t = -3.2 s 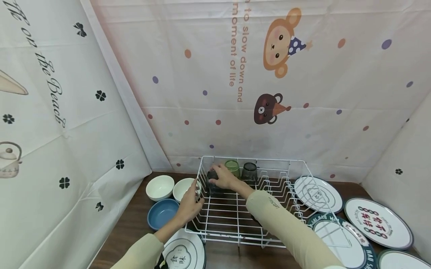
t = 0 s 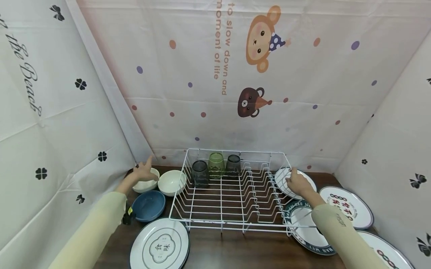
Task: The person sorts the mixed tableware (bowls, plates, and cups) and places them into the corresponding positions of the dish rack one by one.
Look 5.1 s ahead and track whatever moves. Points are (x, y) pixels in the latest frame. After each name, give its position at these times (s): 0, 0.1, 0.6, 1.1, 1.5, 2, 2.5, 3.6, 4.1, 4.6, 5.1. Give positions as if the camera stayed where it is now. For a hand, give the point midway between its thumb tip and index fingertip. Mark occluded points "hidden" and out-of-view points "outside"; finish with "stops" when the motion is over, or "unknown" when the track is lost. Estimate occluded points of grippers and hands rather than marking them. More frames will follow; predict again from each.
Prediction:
white bowl: (146, 182) (146, 182) (145, 180) (146, 180) (146, 180) (145, 177) (152, 163) (190, 171) (198, 175) (205, 175) (212, 175)
left hand: (154, 167) (152, 168) (152, 174) (152, 179) (152, 179) (149, 175) (158, 161) (196, 173) (205, 176) (212, 175) (219, 176)
right hand: (295, 176) (295, 176) (294, 176) (294, 176) (294, 176) (295, 177) (295, 177) (295, 175) (293, 174) (278, 159) (234, 172)

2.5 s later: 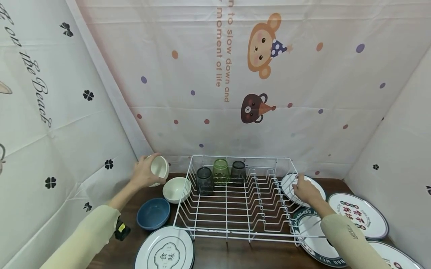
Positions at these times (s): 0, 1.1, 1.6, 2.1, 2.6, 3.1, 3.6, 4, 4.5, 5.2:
white bowl: (157, 170) (193, 179) (201, 183) (208, 183) (215, 183) (222, 185) (225, 179) (238, 175) (242, 170) (234, 178)
left hand: (162, 169) (200, 181) (208, 183) (216, 183) (222, 184) (229, 186) (231, 180) (215, 161) (187, 177) (189, 179)
right hand: (302, 183) (302, 182) (300, 181) (283, 165) (238, 179) (231, 178) (232, 172) (244, 168) (249, 162) (234, 172)

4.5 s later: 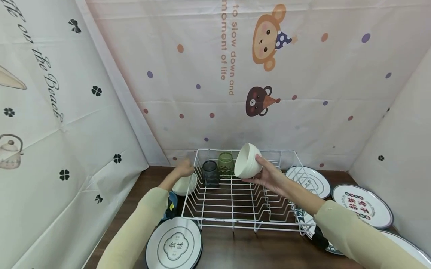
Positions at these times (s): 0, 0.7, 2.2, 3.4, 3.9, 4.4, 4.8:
white bowl: (248, 161) (240, 170) (237, 183) stops
right hand: (255, 153) (239, 164) (233, 185) (240, 175) (282, 163) unknown

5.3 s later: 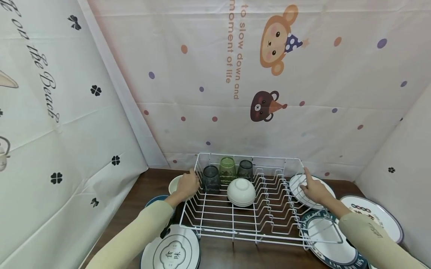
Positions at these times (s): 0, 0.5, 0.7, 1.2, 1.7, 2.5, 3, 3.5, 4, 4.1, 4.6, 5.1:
white bowl: (177, 185) (183, 188) (184, 188) (185, 187) (183, 179) (186, 163) (203, 180) (210, 175) (214, 188) (216, 186) (230, 181) (237, 181)
left hand: (195, 178) (183, 182) (186, 188) (190, 189) (188, 179) (191, 168) (208, 186) (215, 181) (221, 193) (223, 191) (236, 184) (244, 183)
right hand: (308, 179) (308, 178) (308, 179) (308, 179) (308, 180) (308, 180) (308, 180) (307, 178) (307, 179) (306, 176) (269, 170) (249, 172)

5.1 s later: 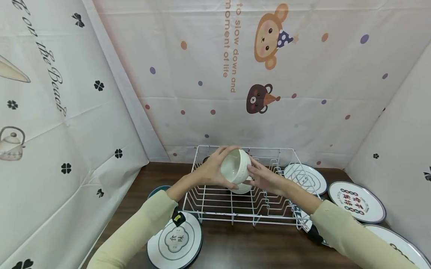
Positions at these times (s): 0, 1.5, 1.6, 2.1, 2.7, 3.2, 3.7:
white bowl: (236, 167) (249, 172) (249, 173) (233, 177) (220, 185) (215, 190) (214, 189)
left hand: (242, 169) (195, 156) (195, 161) (197, 166) stops
right hand: (246, 159) (250, 165) (250, 166) (233, 170) (218, 180) (212, 185) (208, 189)

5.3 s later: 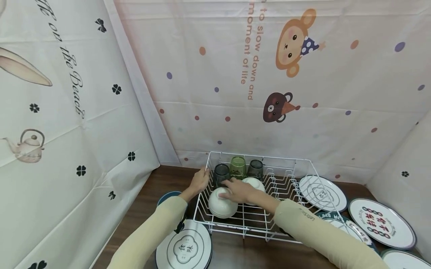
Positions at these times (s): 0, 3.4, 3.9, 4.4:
blue bowl: (170, 198) (185, 218) (185, 210) (194, 201)
left hand: (210, 173) (183, 204) (183, 200) (181, 190)

